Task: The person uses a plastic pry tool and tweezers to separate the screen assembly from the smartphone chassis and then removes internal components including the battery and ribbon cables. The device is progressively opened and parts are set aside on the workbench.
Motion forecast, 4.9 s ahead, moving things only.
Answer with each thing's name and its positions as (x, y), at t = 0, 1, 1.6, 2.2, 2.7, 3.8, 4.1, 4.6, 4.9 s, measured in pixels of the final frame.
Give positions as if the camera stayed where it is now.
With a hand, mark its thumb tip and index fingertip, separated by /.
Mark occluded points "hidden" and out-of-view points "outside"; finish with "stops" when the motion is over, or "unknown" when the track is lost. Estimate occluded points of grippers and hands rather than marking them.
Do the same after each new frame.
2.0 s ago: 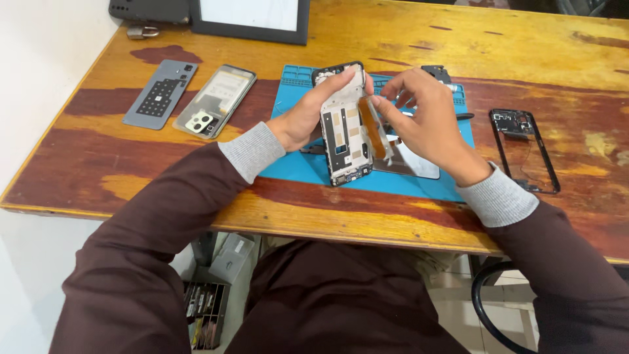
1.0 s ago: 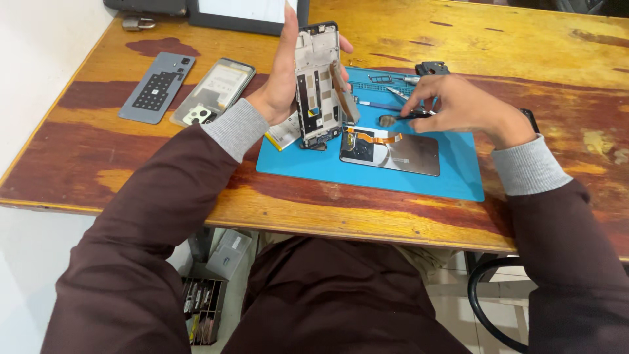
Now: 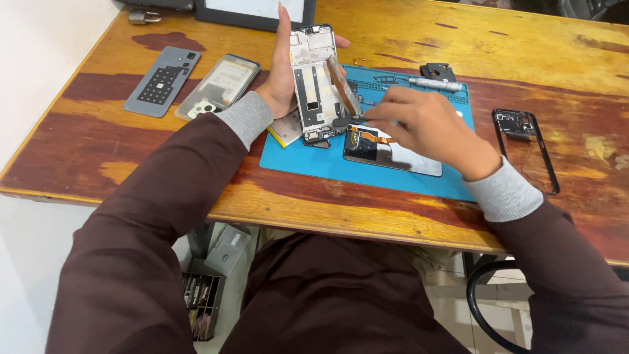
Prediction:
smartphone chassis with orange ribbon cable: (316, 85) (316, 85) (316, 85) (322, 82) (324, 82) (334, 82) (334, 82) (332, 77) (338, 75)
small black cleaning brush: (371, 122) (364, 105) (377, 115) (370, 115) (383, 101) (358, 113) (359, 107) (402, 77) (391, 73)
left hand: (275, 10)/(346, 46) (277, 13)/(347, 46) (270, 10)/(346, 45) (277, 23)/(357, 48) (285, 8)/(349, 48) (327, 40)/(357, 40) (346, 67)/(354, 37) (331, 65)/(354, 42) (334, 66)/(357, 36)
right hand: (372, 129)/(369, 119) (375, 115)/(371, 107) (381, 126)/(369, 112) (385, 123)/(374, 112) (380, 112)/(379, 100) (352, 131)/(363, 122) (361, 123)/(374, 115) (390, 98)/(408, 86) (376, 98)/(376, 98)

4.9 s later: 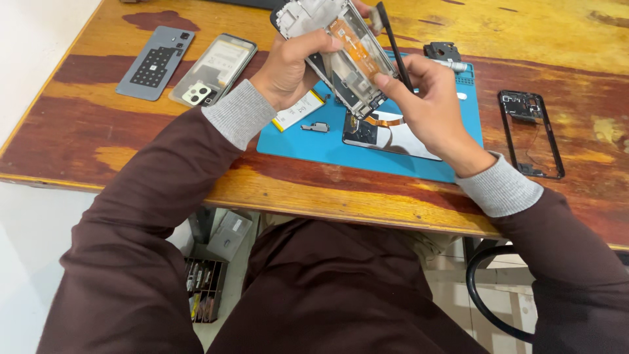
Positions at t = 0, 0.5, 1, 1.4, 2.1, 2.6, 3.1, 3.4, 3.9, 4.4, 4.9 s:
smartphone chassis with orange ribbon cable: (338, 54) (368, 43) (375, 85) (372, 88) (366, 104) (358, 95) (352, 94) stops
small black cleaning brush: (396, 51) (448, 30) (443, 31) (433, 30) (418, 46) (391, 74) (381, 89) (379, 91) (375, 87) (380, 97) (377, 98)
left hand: (334, 44)/(359, 10) (326, 9)/(339, 1) (376, 75)/(370, 70) (383, 75)/(370, 69) (384, 85)/(372, 76) (381, 64)/(372, 56) (375, 50)/(358, 60) (372, 50)/(354, 60) (377, 48)/(355, 58) (376, 48)/(359, 55) (376, 47)/(362, 54)
right hand: (379, 79)/(379, 80) (410, 48)/(413, 45) (410, 52)/(411, 35) (412, 48)/(408, 54) (407, 69)/(402, 76) (403, 78)/(395, 55) (402, 84)/(383, 59) (400, 89)/(384, 61) (393, 87)/(384, 55) (391, 93)/(390, 60) (390, 98)/(388, 58)

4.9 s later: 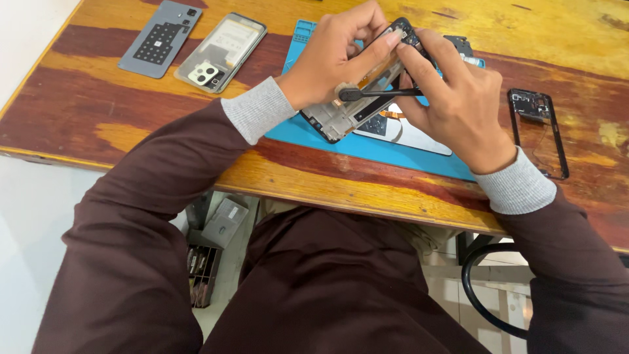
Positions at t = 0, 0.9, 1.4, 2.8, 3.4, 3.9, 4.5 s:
small black cleaning brush: (390, 92) (389, 103) (388, 107) (389, 103) (397, 100) (388, 104) (406, 117)
left hand: (395, 40)/(378, 46) (379, 28)/(379, 43) (389, 37)/(384, 45) (388, 67)/(398, 44) (387, 65)/(392, 50) (391, 48)/(392, 51) (374, 25)/(382, 28)
right hand: (402, 93)/(406, 52) (409, 72)/(404, 45) (403, 70)/(407, 48) (413, 82)/(406, 50) (417, 74)/(407, 51) (425, 83)/(403, 46) (426, 76)/(413, 50)

